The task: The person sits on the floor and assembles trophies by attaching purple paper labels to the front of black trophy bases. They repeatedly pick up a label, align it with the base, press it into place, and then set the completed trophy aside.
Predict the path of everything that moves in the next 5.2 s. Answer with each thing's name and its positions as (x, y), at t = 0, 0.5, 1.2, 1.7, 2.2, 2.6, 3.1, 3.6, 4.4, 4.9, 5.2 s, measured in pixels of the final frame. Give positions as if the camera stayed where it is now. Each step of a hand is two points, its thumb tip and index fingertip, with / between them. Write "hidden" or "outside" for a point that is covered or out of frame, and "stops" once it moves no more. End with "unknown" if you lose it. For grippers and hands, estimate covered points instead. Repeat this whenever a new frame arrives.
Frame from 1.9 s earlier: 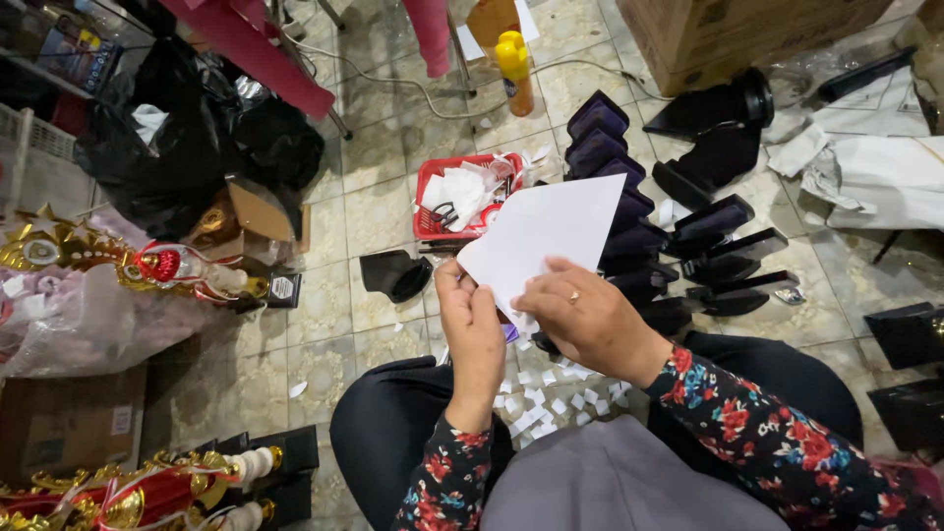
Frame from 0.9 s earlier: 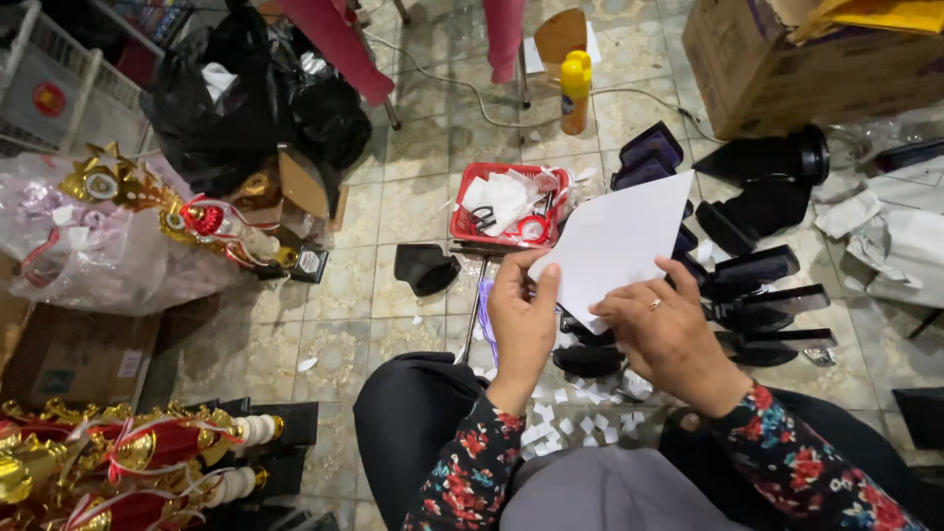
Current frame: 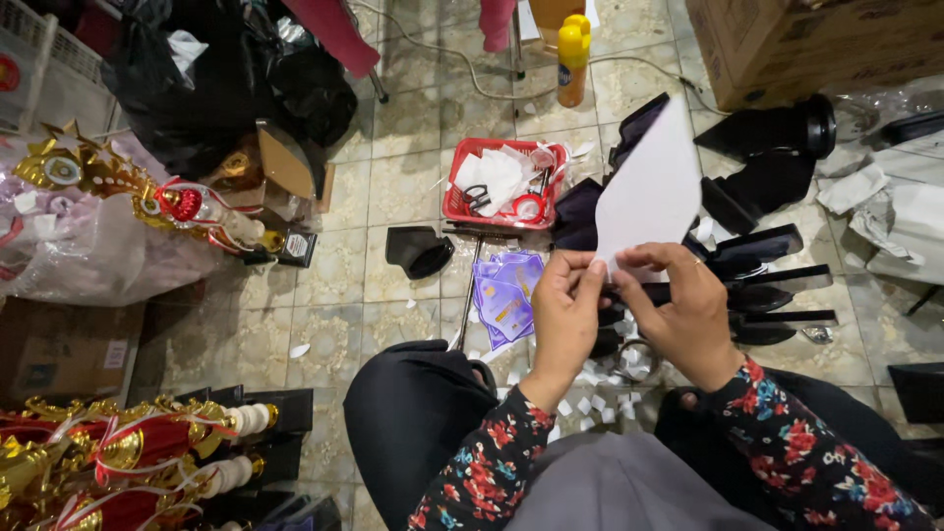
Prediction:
purple paper label with white back: (651, 192) (656, 188) (630, 184) (607, 197) (623, 192) (635, 202) (689, 210) (613, 227) (598, 232) (632, 239) (638, 240)
left hand: (599, 262)/(600, 259) (602, 270)/(606, 263) (606, 273)/(609, 265) (592, 277)/(597, 271) (591, 277)/(597, 271) (602, 284)/(609, 277) (600, 284)/(608, 275) (560, 274)/(556, 241) (548, 278)/(555, 262) (592, 294)/(601, 281) (594, 290)/(607, 281)
right hand: (617, 273)/(633, 257) (619, 275)/(631, 269) (621, 275)/(640, 275) (611, 280)/(625, 273) (615, 271)/(623, 269) (621, 268)/(631, 275) (612, 286)/(624, 275) (587, 319)/(584, 298) (607, 290)/(612, 266) (608, 281)/(625, 271) (610, 281)/(632, 266)

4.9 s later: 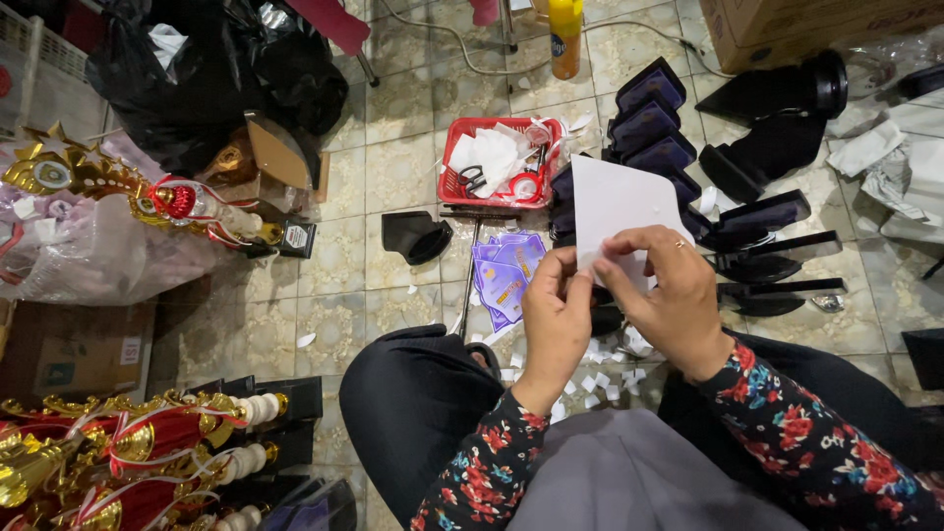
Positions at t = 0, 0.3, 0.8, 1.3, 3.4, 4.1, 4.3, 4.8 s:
purple paper label with white back: (622, 214) (627, 214) (626, 209) (616, 211) (562, 246) (583, 269) (584, 268) (601, 221)
left hand: (584, 273)/(592, 259) (585, 269)/(598, 258) (588, 272)/(599, 259) (586, 273)/(596, 262) (507, 255)/(501, 234) (522, 280)/(518, 252) (528, 283)/(522, 248) (432, 260)/(391, 217)
right hand: (598, 259)/(615, 248) (599, 259)/(621, 242) (603, 256)/(607, 250) (606, 249)/(615, 254) (821, 470)/(766, 495) (668, 301)/(687, 248) (647, 272)/(652, 258) (644, 234)/(651, 226)

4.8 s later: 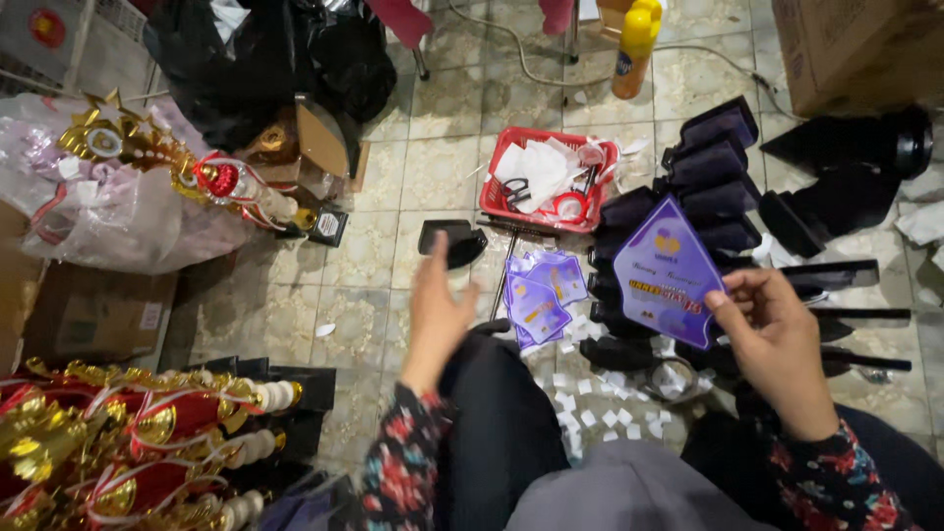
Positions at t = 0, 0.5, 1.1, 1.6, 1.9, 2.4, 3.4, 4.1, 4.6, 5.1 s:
purple paper label with white back: (668, 273) (649, 263) (658, 259) (788, 230) (672, 293) (726, 196) (682, 247) (663, 247) (654, 246) (655, 249)
black trophy base: (453, 242) (454, 242) (393, 263) (523, 318) (618, 305) (669, 308) (646, 259) stops
left hand: (479, 283)/(442, 233) (438, 247)/(428, 233) (334, 254)/(324, 248) (463, 210)/(449, 182) (621, 195)/(613, 176) (630, 285)/(626, 248) (573, 274)/(603, 255) (572, 276)/(604, 254) (581, 282)/(613, 258) (596, 290)/(609, 255)
right hand: (715, 295)/(724, 288) (684, 284)/(690, 276) (692, 292)/(710, 287) (799, 280)/(815, 298) (696, 309)/(679, 281) (761, 243)/(761, 247) (764, 254)/(765, 263) (730, 250)/(735, 257) (723, 253)/(727, 261) (721, 253)/(729, 260)

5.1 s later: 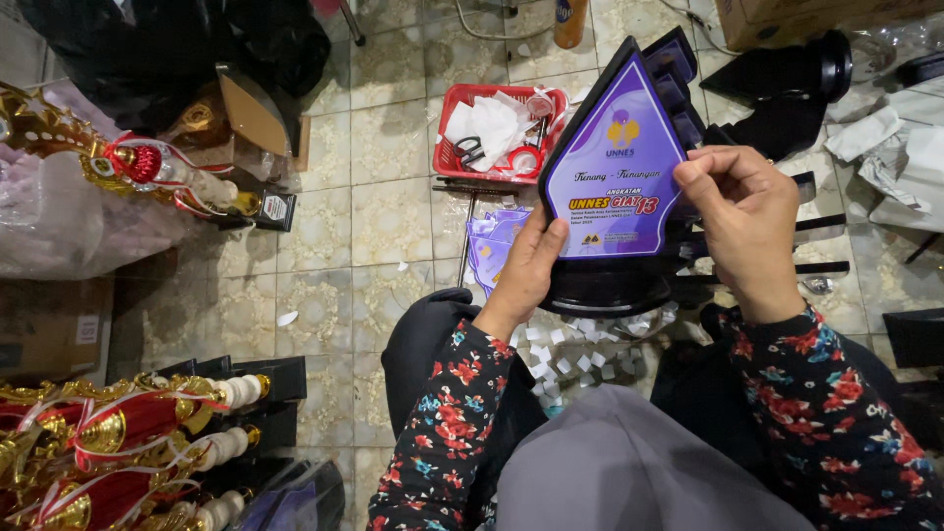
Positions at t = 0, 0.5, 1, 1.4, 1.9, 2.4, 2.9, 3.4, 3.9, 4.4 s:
purple paper label with white back: (615, 171) (611, 168) (610, 168) (608, 169) (614, 172) (614, 176) (625, 190) (677, 258) (735, 369) (723, 38)
black trophy base: (612, 192) (609, 191) (608, 191) (606, 191) (611, 194) (611, 196) (621, 210) (665, 262) (721, 359) (709, 36)
left hand: (561, 221)/(570, 187) (555, 222)/(568, 188) (549, 219)/(569, 191) (548, 219)/(570, 196) (552, 222)/(573, 194) (558, 227)/(570, 195) (566, 234)/(578, 201) (606, 291)/(597, 251) (635, 375)/(643, 341) (558, 273)/(577, 258)
right hand: (681, 165)/(689, 171) (679, 163)/(687, 173) (674, 166)/(686, 175) (672, 166)/(686, 177) (678, 168)/(690, 181) (671, 168)/(691, 181) (649, 206)/(668, 172) (736, 206)/(703, 204) (775, 398)/(738, 345) (788, 40)/outside

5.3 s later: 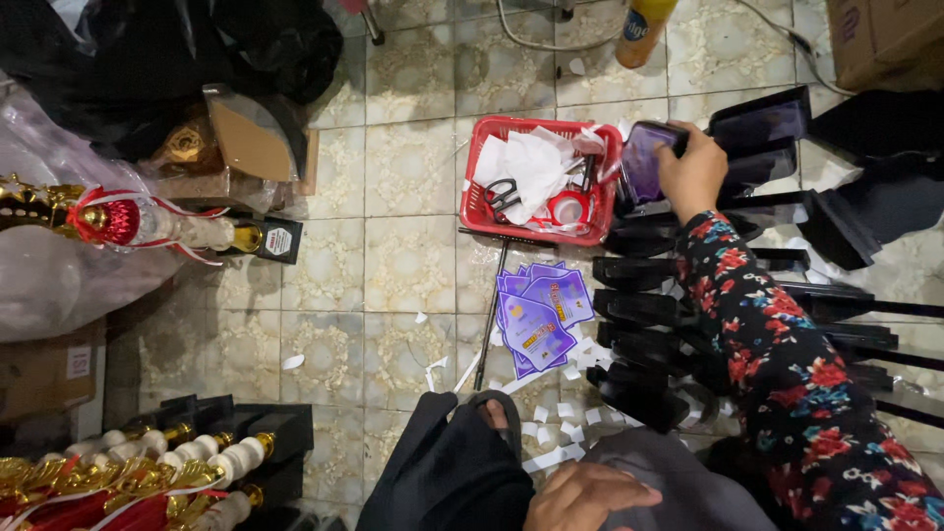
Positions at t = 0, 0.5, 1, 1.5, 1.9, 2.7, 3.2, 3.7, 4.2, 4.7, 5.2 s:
purple paper label with white back: (646, 159) (631, 146) (633, 188) (630, 185) (639, 171) stops
black trophy base: (643, 162) (623, 149) (627, 192) (626, 189) (634, 176) stops
purple paper label with white back: (563, 298) (563, 298) (563, 298) (563, 298) (563, 298) (563, 298) (563, 298) (563, 298) (561, 295) (556, 295) (490, 333)
left hand: (638, 528)/(653, 492) (623, 521)/(644, 485) outside/(654, 492) (640, 526)/(656, 490) outside/(679, 511) outside/(666, 508) (579, 490)/(596, 456) outside/(500, 487) (431, 522)/(475, 481) (423, 513)/(466, 473) (434, 516)/(459, 456)
right hand: (659, 145)/(668, 124) (647, 141)/(646, 116) (648, 190)/(632, 171) (648, 193)/(638, 152) (666, 191)/(663, 152) (683, 309)/(682, 306) (685, 508)/(675, 504) (538, 390)/(526, 386) (540, 340)/(545, 300) (555, 342)/(565, 292) (528, 328)/(523, 324)

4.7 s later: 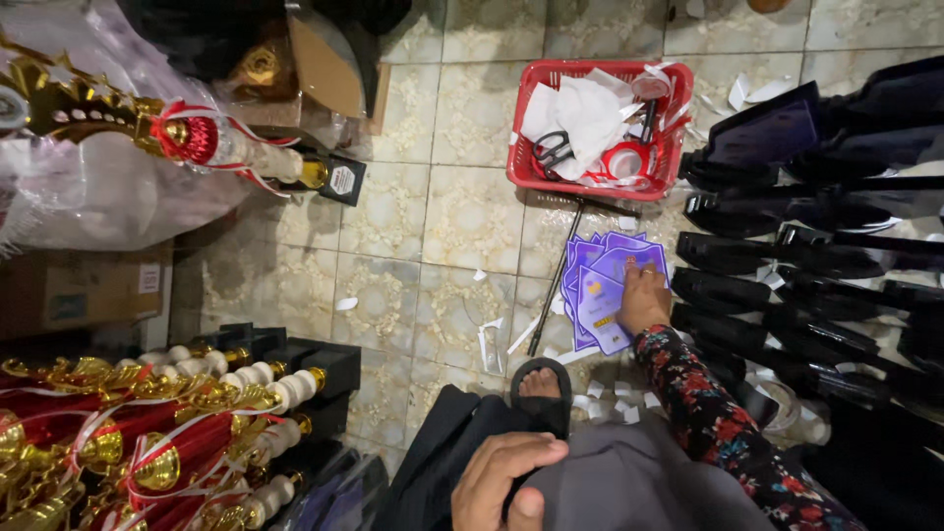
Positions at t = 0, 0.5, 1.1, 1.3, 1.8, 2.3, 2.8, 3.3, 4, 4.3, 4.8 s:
purple paper label with white back: (628, 267) (569, 302) outside outside outside outside outside outside outside outside outside
left hand: (529, 487)/(562, 447) (537, 491)/(557, 429) (663, 506)/(650, 461) (718, 513)/(704, 500) (776, 471)/(761, 482) (801, 458)/(786, 475) (793, 453)/(786, 484) (784, 482)/(772, 509) (724, 440)/(731, 475) (736, 452)/(736, 481) outside
right hand: (614, 317)/(633, 266) (602, 299)/(597, 294) outside outside outside outside outside outside outside outside outside/(877, 519)

